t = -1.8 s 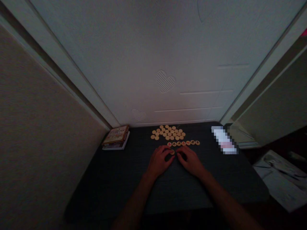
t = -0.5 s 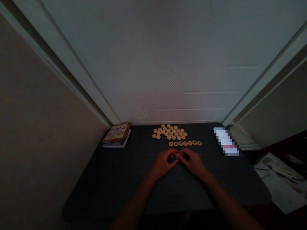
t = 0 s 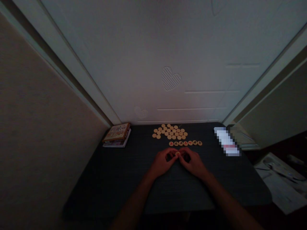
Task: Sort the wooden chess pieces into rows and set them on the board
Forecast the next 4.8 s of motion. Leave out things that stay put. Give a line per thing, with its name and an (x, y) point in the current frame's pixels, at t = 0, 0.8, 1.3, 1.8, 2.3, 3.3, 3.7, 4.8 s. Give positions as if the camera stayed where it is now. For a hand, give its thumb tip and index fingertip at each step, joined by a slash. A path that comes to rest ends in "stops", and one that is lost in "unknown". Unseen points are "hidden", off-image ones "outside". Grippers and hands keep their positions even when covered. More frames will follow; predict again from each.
round wooden chess piece with red character: (177, 154) (177, 154) (167, 145) stops
round wooden chess piece with black character: (186, 134) (186, 134) (186, 134) (186, 134) (186, 134) (186, 134) (188, 132) (174, 152)
left hand: (178, 157)/(179, 153) (177, 155)/(178, 151) (167, 145)/(166, 143) (165, 146)/(166, 142) (166, 148)/(166, 145) (165, 148)/(167, 145) (165, 148)/(167, 145) (174, 155)/(174, 152)
right hand: (179, 157)/(178, 154) (179, 159)/(178, 153) (180, 158)/(178, 152) (180, 157)/(178, 153) (183, 153)/(181, 151) (187, 135)/(185, 132) (188, 134)/(187, 131) (175, 156)/(174, 152)

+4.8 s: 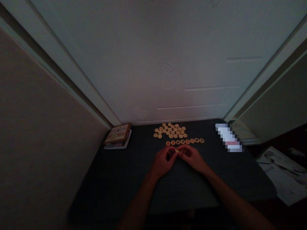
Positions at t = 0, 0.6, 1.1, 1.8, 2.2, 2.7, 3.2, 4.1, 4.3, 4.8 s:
round wooden chess piece with black character: (177, 151) (177, 150) (177, 152) (176, 149) (175, 149) (176, 150) (177, 152) (176, 152) (168, 146) (162, 144)
left hand: (177, 154)/(177, 151) (176, 153)/(176, 152) (178, 156)/(177, 150) (175, 152)/(178, 150) (176, 153)/(177, 150) (175, 152)/(178, 151) (177, 154)/(177, 151) (177, 156)/(177, 150) (169, 150)/(169, 144) (163, 147)/(162, 140)

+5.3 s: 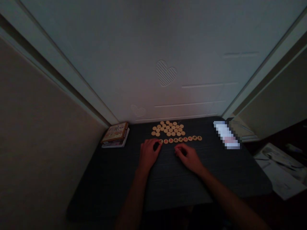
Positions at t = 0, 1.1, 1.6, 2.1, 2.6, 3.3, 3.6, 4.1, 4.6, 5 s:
round wooden chess piece with black character: (153, 133) (153, 133) (154, 146) (174, 149) (175, 149) (175, 148) (176, 149) (177, 148) (175, 151) (156, 141)
left hand: (161, 144)/(161, 142) (152, 140)/(155, 132) (156, 149)/(156, 145) (176, 152)/(176, 148) (175, 149)/(175, 147) (174, 148)/(174, 147) (173, 148)/(174, 148) (176, 152)/(176, 147) (177, 155)/(175, 149) (158, 144)/(157, 138)

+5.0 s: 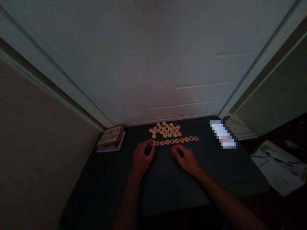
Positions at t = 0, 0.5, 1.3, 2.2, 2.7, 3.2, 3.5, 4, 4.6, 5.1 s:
round wooden chess piece with black character: (178, 127) (178, 127) (178, 127) (178, 127) (183, 128) (173, 148) (168, 151) stops
left hand: (154, 147)/(153, 141) (152, 146)/(152, 142) (154, 147)/(157, 144) (152, 146)/(153, 143) (154, 147)/(155, 145) (169, 156)/(171, 147) (169, 154)/(171, 149) (170, 155)/(172, 151) (170, 155)/(170, 149) (169, 154)/(169, 149)
right hand: (173, 151)/(172, 151) (173, 151)/(171, 152) (173, 151)/(171, 152) (182, 130)/(176, 129) (183, 130)/(182, 129) (175, 152)/(173, 148) (170, 152)/(168, 150) (172, 152)/(172, 151) (172, 150)/(172, 153) (172, 151)/(172, 154)

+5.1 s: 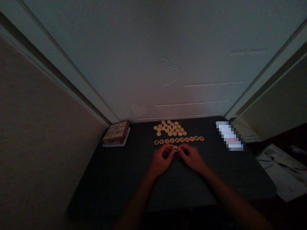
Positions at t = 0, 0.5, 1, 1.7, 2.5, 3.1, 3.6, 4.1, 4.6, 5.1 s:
round wooden chess piece with black character: (156, 142) (156, 142) (156, 142) (156, 142) (157, 142) (157, 143) (164, 147) stops
round wooden chess piece with black character: (175, 149) (176, 150) (174, 151) (158, 148) (158, 148) (158, 148) (160, 156) (164, 152) (169, 148) (168, 146)
left hand: (174, 152)/(174, 148) (175, 151)/(175, 148) (176, 156)/(176, 149) (159, 151)/(156, 147) (159, 150)/(160, 143) (159, 151)/(160, 143) (163, 157)/(165, 148) (175, 161)/(177, 159) (168, 152)/(170, 149) (166, 151)/(168, 147)
right hand: (178, 150)/(177, 153) (177, 151)/(176, 153) (177, 150)/(176, 153) (177, 150)/(177, 153) (177, 150)/(177, 153) (177, 151)/(176, 154) (177, 150)/(176, 153) (179, 148)/(178, 151) (181, 147)/(179, 150) (185, 133)/(185, 131)

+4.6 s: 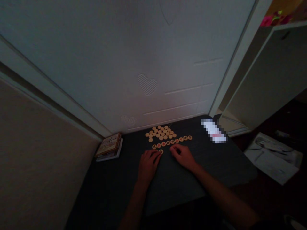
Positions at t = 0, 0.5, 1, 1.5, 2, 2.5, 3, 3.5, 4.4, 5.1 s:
round wooden chess piece with red character: (174, 135) (174, 135) (176, 130) (168, 154) (166, 157) (167, 156) (166, 155) (167, 151) (165, 150) (165, 149)
left hand: (160, 156)/(162, 153) (159, 155)/(160, 151) (156, 155)/(159, 151) (162, 159)/(163, 156) (167, 163)/(164, 154) (167, 161)/(166, 156) (165, 160)/(165, 155) (162, 158)/(163, 154) (162, 158)/(163, 155) (158, 155)/(158, 151)
right hand: (171, 149)/(170, 151) (174, 135)/(174, 134) (177, 132)/(177, 131) (167, 159)/(165, 157) (166, 157)/(164, 157) (167, 153)/(165, 156) (166, 156)/(164, 153) (167, 152)/(166, 151) (171, 157)/(166, 158) (173, 153)/(170, 155)

